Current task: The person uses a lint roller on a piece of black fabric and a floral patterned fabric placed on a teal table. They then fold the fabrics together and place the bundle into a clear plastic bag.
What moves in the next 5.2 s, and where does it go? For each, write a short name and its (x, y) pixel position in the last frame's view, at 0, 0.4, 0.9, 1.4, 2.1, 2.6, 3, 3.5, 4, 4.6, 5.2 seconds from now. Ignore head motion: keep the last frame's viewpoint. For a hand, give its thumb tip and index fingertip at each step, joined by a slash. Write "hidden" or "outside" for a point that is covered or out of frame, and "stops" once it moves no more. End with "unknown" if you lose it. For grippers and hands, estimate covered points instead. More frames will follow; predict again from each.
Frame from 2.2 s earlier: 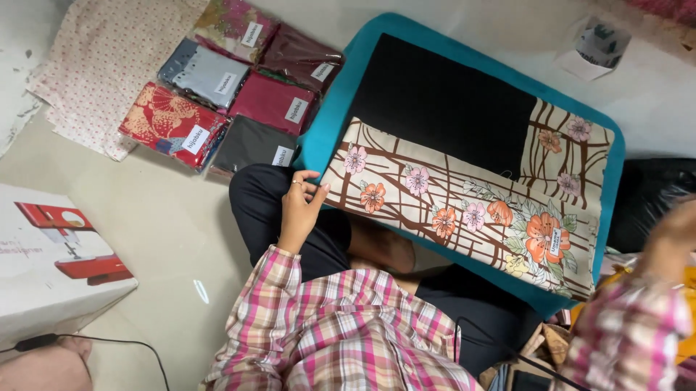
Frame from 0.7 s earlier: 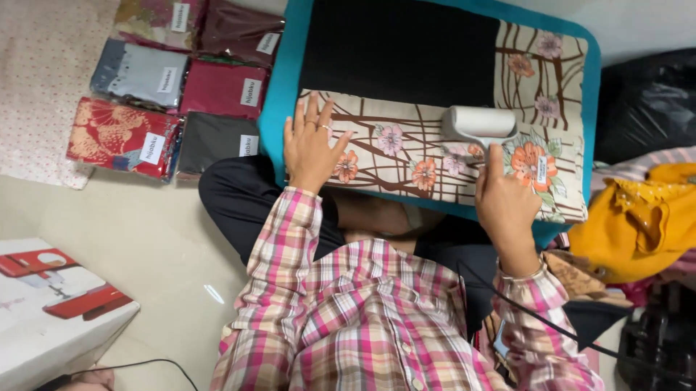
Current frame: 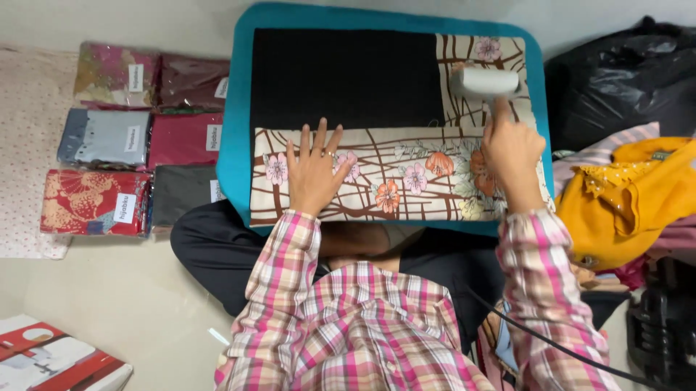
white lint roller: (489, 87) (491, 75) (475, 63) (366, 73) (273, 57) (356, 188) (507, 148) (519, 130) (509, 42) (423, 35) (284, 32)
left hand: (354, 161)/(340, 128) (353, 157)/(340, 128) (352, 156)/(339, 127) (324, 143)/(302, 115) (247, 150)/(241, 120) (287, 145)/(284, 116) (355, 159)/(343, 129) (351, 158)/(338, 127) (350, 155)/(337, 127) (348, 155)/(341, 129) (341, 155)/(331, 130)
right hand: (490, 120)/(501, 104) (491, 101)/(499, 91) (488, 93)/(491, 76) (376, 100)/(381, 86) (291, 87)/(293, 71) (389, 224)/(377, 196) (510, 190)/(523, 161) (520, 165)/(531, 144) (512, 74)/(519, 53) (431, 66)/(436, 44) (303, 63)/(296, 41)

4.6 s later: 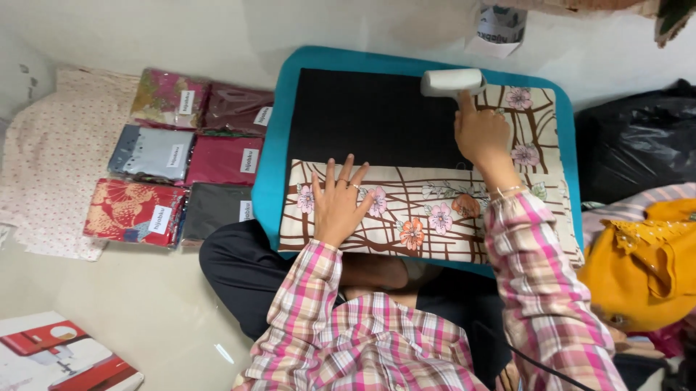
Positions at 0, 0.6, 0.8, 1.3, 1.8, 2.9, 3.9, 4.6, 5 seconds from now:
white lint roller: (455, 86) (323, 77) (330, 92) (436, 209) (523, 209) hidden outside stops
folded floral fabric with label: (424, 214) (424, 214) (424, 214) (424, 214) (424, 214) (424, 214) (433, 211) (433, 195) (434, 183)
left hand: (372, 194)/(366, 167) (365, 192)/(357, 167) (362, 188)/(355, 167) (362, 187)/(354, 164) (362, 188)/(353, 164) (360, 182)/(349, 157) (320, 177)/(312, 159) (308, 167)/(298, 168) (300, 188)/(292, 188)
right hand: (460, 114)/(467, 93) (336, 105)/(332, 84) (343, 116)/(342, 102) (456, 253)/(455, 220) (525, 242)/(533, 222) outside (539, 195)/(546, 180) (556, 188)/(569, 174) (564, 192)/(574, 197)

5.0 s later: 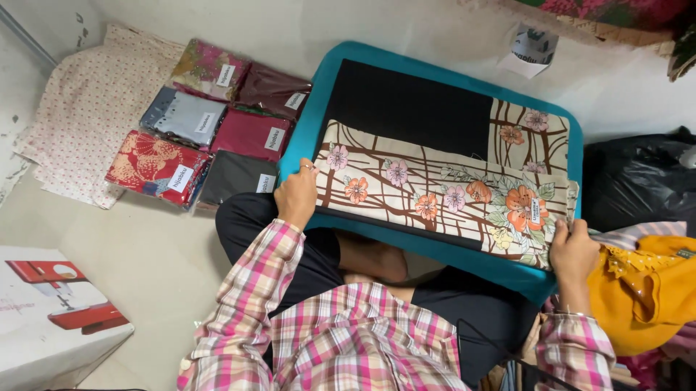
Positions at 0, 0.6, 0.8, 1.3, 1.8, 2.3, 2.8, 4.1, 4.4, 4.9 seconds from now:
black fabric with floral end: (444, 122) (444, 122) (444, 122) (444, 122) (447, 115) (459, 115) (442, 187) (450, 187) (462, 182) (438, 171)
folded floral fabric with label: (442, 192) (432, 203) (432, 203) (432, 203) (432, 203) (432, 203) (432, 203) hidden hidden hidden
left hand: (316, 170)/(308, 170) (394, 187)/(392, 166) (349, 156)/(349, 132) (347, 94)/(364, 69) (348, 64)/(352, 63) (334, 82)/(339, 78) (306, 192)/(314, 188) (317, 151)/(324, 146) (321, 82)/(332, 74) (301, 180)/(307, 176)
right hand: (563, 221)/(571, 228) (423, 224)/(430, 192) (498, 205)/(518, 188) (541, 136)/(541, 114) (539, 129)/(546, 116) (602, 175)/(607, 162) (583, 260)/(582, 245) (588, 267)/(591, 259) (640, 198)/(645, 192) (575, 248)/(565, 237)

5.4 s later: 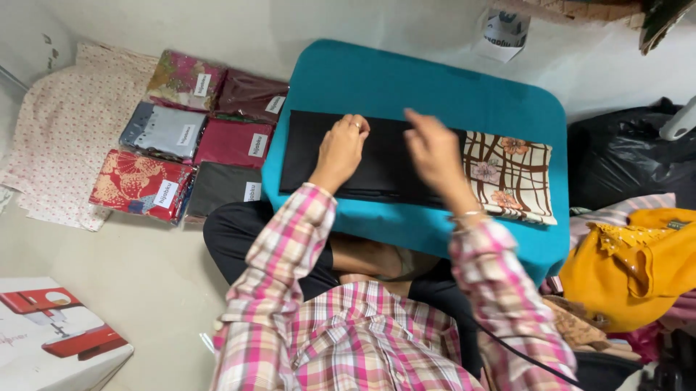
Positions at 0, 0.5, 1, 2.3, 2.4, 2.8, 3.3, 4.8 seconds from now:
white lint roller: (681, 121) (681, 121) (685, 117) (371, 173) (404, 142) (441, 202) (512, 178) (540, 166)
left hand: (366, 136)/(364, 131) (350, 158)/(335, 125) (348, 159)/(330, 125) (335, 146)/(325, 121) (342, 151)/(328, 123) stops
right hand: (410, 137)/(406, 116) (475, 154)/(497, 139) (669, 105)/(668, 125) (388, 219)/(382, 182) (408, 188)/(411, 155) (446, 248)/(456, 212) (505, 224)/(521, 197) (531, 207)/(551, 180)

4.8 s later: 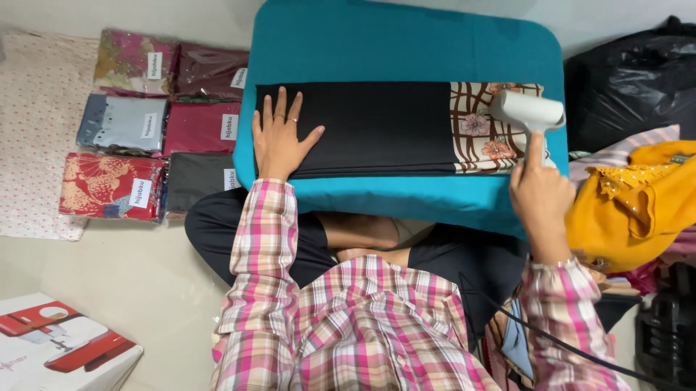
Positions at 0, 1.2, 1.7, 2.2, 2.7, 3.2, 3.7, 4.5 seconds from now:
white lint roller: (531, 116) (347, 140) (516, 126) (519, 134) (420, 148) (367, 107) (322, 124) (438, 109)
left hand: (322, 129)/(296, 95) (312, 121)/(295, 91) (322, 127)/(299, 95) (320, 127)/(299, 95) (320, 125)/(298, 94) (305, 115)/(292, 90) (286, 113)/(280, 80) (324, 129)/(298, 95)
right hand: (524, 163)/(544, 131) (377, 198)/(365, 161) (505, 178)/(523, 147) (513, 187)/(527, 157) (430, 207)/(430, 171) (375, 167)/(373, 128) (349, 182)/(336, 145) (441, 167)/(448, 132)

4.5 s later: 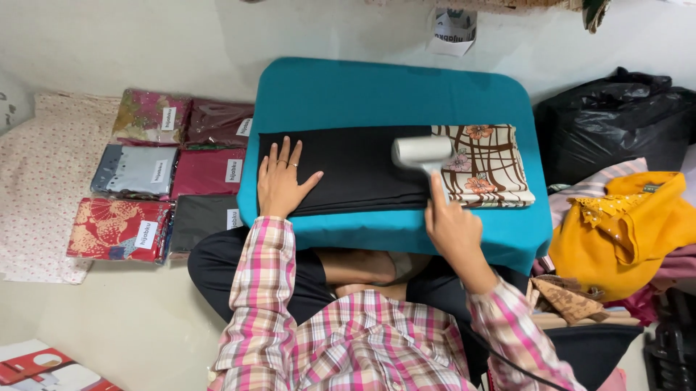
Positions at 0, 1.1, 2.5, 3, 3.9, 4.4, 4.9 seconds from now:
white lint roller: (424, 155) (518, 124) (398, 142) (277, 143) (382, 203) (442, 153) (474, 137)
black fabric with floral end: (389, 168) (393, 163) (368, 166) stops
left hand: (322, 173)/(299, 143) (259, 196)/(279, 182) (263, 155)/(258, 133) (244, 161)/(239, 133) (307, 178)/(280, 144) stops
right hand: (431, 207)/(435, 175) (474, 209)/(472, 183) (435, 185)/(426, 153) (295, 179)/(290, 152) (395, 241)/(397, 211) (440, 190)/(453, 166) (474, 169)/(486, 151)

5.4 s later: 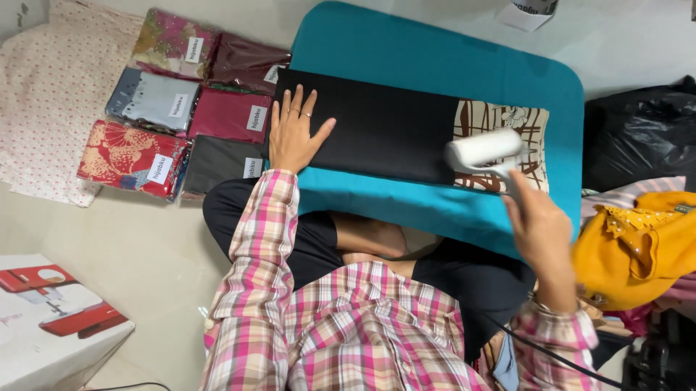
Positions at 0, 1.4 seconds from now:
white lint roller: (488, 154) (307, 101)
left hand: (333, 125)/(313, 93) (285, 116)/(273, 82)
right hand: (504, 199)/(509, 169) (327, 137)/(316, 107)

